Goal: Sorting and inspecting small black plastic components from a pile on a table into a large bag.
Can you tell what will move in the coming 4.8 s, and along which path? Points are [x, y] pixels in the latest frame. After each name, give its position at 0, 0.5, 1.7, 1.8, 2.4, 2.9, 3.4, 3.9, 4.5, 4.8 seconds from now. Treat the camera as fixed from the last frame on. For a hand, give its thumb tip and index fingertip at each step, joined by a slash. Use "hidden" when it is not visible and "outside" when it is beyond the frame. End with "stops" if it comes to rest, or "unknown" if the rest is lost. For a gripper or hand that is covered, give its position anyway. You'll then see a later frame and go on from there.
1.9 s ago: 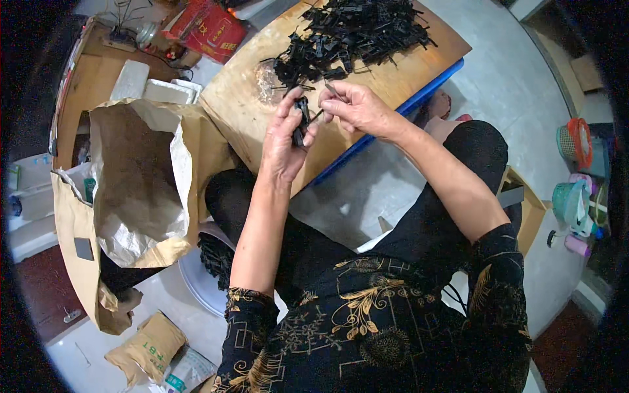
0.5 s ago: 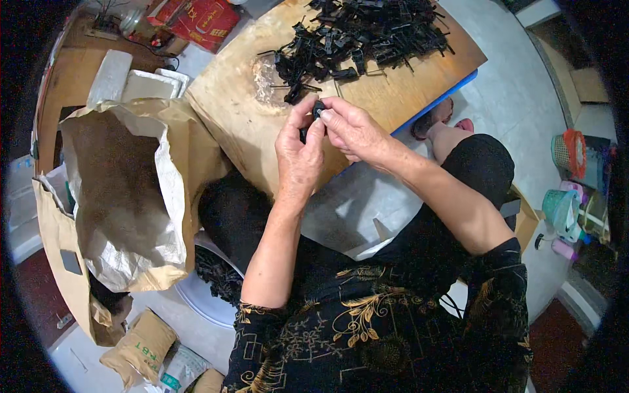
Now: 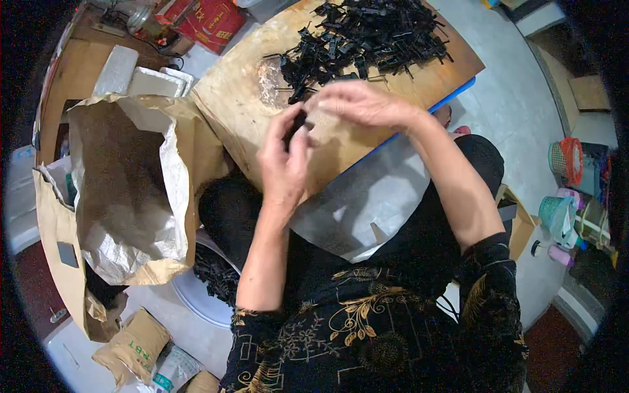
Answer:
black plastic component: [299, 119] [196, 265] hidden hidden hidden hidden hidden hidden hidden hidden
black plastic component: hidden hidden [333, 115] [329, 109] [324, 94] [317, 94] [307, 99] [341, 118] [320, 106] [308, 106]
small thin metal tool: hidden hidden hidden hidden hidden hidden [348, 87] [361, 89] hidden hidden
left hand: [302, 132]/[301, 111] [208, 275]/[203, 265] [326, 115]/[330, 104] [325, 111]/[323, 97] [329, 105]/[323, 88] [319, 105]/[316, 86] [307, 102]/[297, 81] [338, 119]/[338, 90] [331, 115]/[329, 96] [324, 113]/[319, 96]
right hand: [324, 107]/[315, 102] [359, 85]/[355, 73] [346, 119]/[335, 97] [343, 112]/[334, 88] [333, 98]/[320, 89] [321, 94]/[312, 86] [340, 100]/[335, 100] [348, 104]/[350, 112] [332, 105]/[332, 120] [320, 107]/[321, 117]

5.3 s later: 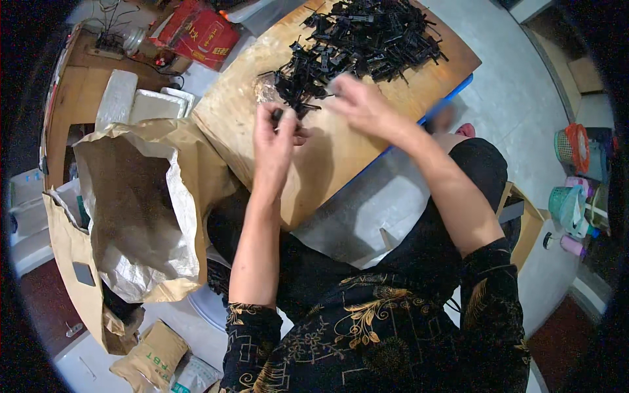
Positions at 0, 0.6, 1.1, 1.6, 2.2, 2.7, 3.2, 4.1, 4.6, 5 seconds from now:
black plastic component: [278, 117] [274, 151] [263, 153] [254, 151] [265, 153] [321, 185] [289, 150] hidden hidden [286, 142]
black plastic component: hidden hidden hidden [473, 95] [500, 90] [426, 112] [290, 98] [291, 98] [297, 100] [285, 105]
left hand: [293, 111]/[290, 111] [271, 128]/[276, 133] [254, 140]/[249, 134] [245, 121]/[249, 130] [257, 131]/[255, 129] [349, 163]/[340, 122] [299, 106]/[299, 91] [310, 102]/[297, 87] [306, 103]/[294, 90] [272, 99]/[277, 86]
right hand: [330, 101]/[335, 95] [348, 100]/[354, 101] [415, 77]/[416, 74] [477, 110]/[476, 106] [496, 100]/[496, 110] [423, 122]/[426, 123] [315, 113]/[321, 109] [305, 97]/[304, 103] [305, 97]/[311, 101] [313, 99]/[312, 103]

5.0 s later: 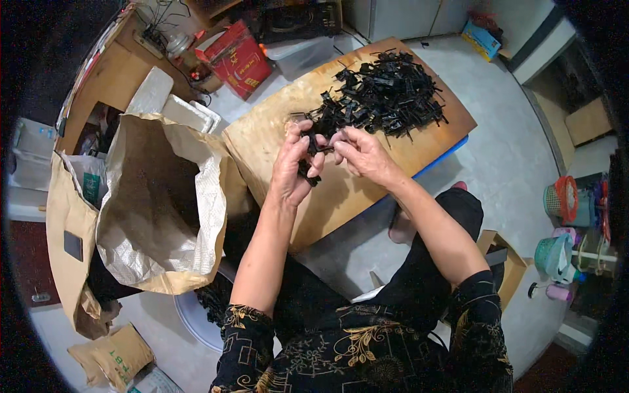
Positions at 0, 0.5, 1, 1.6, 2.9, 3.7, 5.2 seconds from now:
black plastic component: [308, 174] [318, 187] [319, 193] [319, 189] hidden hidden hidden
black plastic component: [313, 143] [336, 153] [340, 155] [329, 140] [207, 290] hidden hidden
small thin metal tool: [341, 133] [356, 130] [352, 132] hidden hidden hidden hidden
left hand: [304, 136]/[308, 126] [333, 149]/[340, 134] [343, 157]/[346, 139] [332, 150]/[329, 131] [220, 296]/[214, 286] [230, 292]/[216, 287] [343, 158]/[337, 143]
right hand: [336, 143]/[334, 146] [344, 144]/[344, 142] [341, 145]/[339, 145] [339, 141]/[332, 140] [351, 158]/[355, 158] [356, 152]/[365, 150] [343, 149]/[343, 152]

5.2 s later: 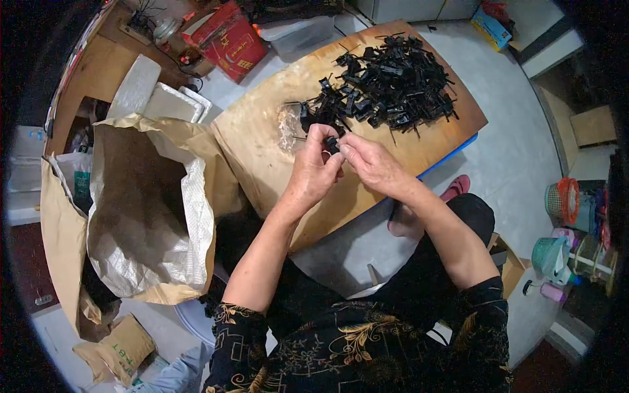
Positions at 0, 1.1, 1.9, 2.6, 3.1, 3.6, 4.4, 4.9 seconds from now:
black plastic component: [331, 145] [348, 161] [329, 138] [318, 138] [288, 132] [306, 156] [301, 169] [320, 184]
black plastic component: hidden hidden hidden hidden hidden hidden [330, 133] [344, 156]
left hand: [343, 156]/[337, 138] [345, 161]/[358, 139] [331, 149]/[330, 126] [320, 144]/[319, 123] [288, 128]/[288, 116] [305, 132]/[306, 132] [305, 122]/[321, 124] [326, 145]/[349, 140]
right hand: [344, 147]/[343, 149] [355, 149]/[349, 152] [339, 142]/[329, 140] [320, 135]/[311, 132] [336, 119]/[347, 106] [348, 114]/[349, 97] [340, 140]/[329, 123] [354, 157]/[335, 146]

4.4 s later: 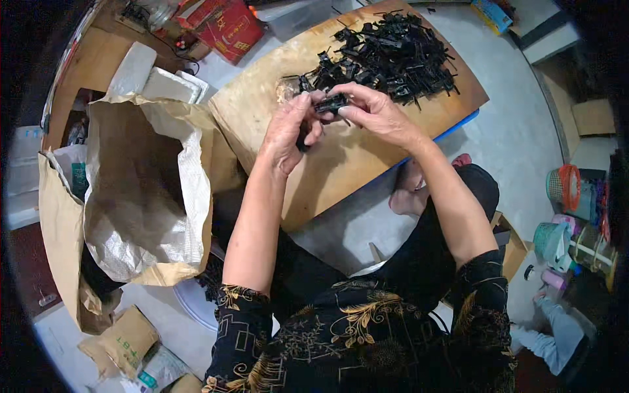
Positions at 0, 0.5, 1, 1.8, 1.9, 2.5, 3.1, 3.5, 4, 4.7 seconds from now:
black plastic component: [302, 140] [322, 154] [327, 159] [318, 149] [317, 147] [310, 139] [328, 159] hidden hidden hidden
black plastic component: [331, 104] [345, 126] [348, 124] [330, 115] [329, 115] [319, 109] [347, 130] [339, 121] [330, 105] [278, 169]
small thin metal tool: hidden hidden hidden hidden hidden [352, 105] [365, 108] [351, 101] hidden hidden
left hand: [306, 94]/[322, 96] [327, 114]/[350, 110] [350, 129]/[356, 106] [343, 123]/[332, 108] [340, 121]/[331, 108] [316, 108]/[315, 94] [347, 126]/[357, 109] [345, 126]/[348, 105] [333, 116]/[331, 100] [284, 181]/[279, 158]
right hand: [341, 111]/[330, 95] [355, 127]/[337, 116] [359, 116]/[346, 101] [343, 118]/[346, 123] [341, 117]/[344, 122] [344, 112]/[337, 114] [352, 120]/[344, 119] [341, 112]/[340, 111] [335, 112]/[326, 106] [346, 101]/[346, 100]

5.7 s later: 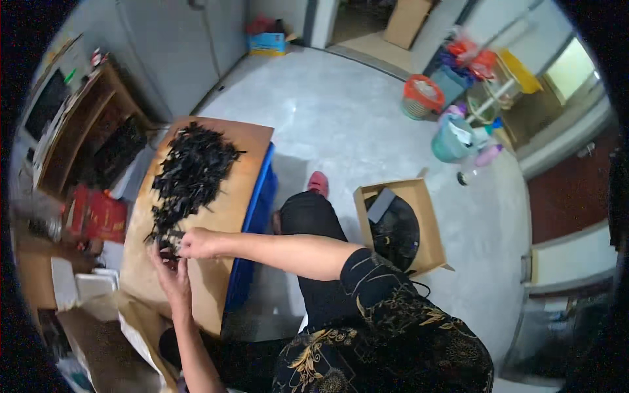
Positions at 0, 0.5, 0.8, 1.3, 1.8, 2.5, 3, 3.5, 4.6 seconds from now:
black plastic component: [170, 255] [179, 240] [172, 242] [177, 248] [163, 250] [185, 250] [173, 244] [167, 246] [172, 289]
black plastic component: hidden hidden hidden [170, 232] [170, 232] hidden hidden hidden [175, 252]
left hand: [182, 258]/[156, 240] [186, 249]/[171, 229] [180, 245]/[169, 235] [187, 247]/[176, 242] [163, 249]/[157, 240] [180, 250]/[183, 232] [178, 250]/[172, 236] [172, 252]/[165, 239] [156, 259]/[170, 256]
right hand: [179, 254]/[189, 257] [182, 241]/[186, 248] [178, 235]/[181, 243] [181, 245]/[189, 248] [178, 233]/[180, 236] [180, 245]/[176, 245] [176, 239]/[179, 248] [168, 246]/[166, 246] [182, 251]/[167, 245]

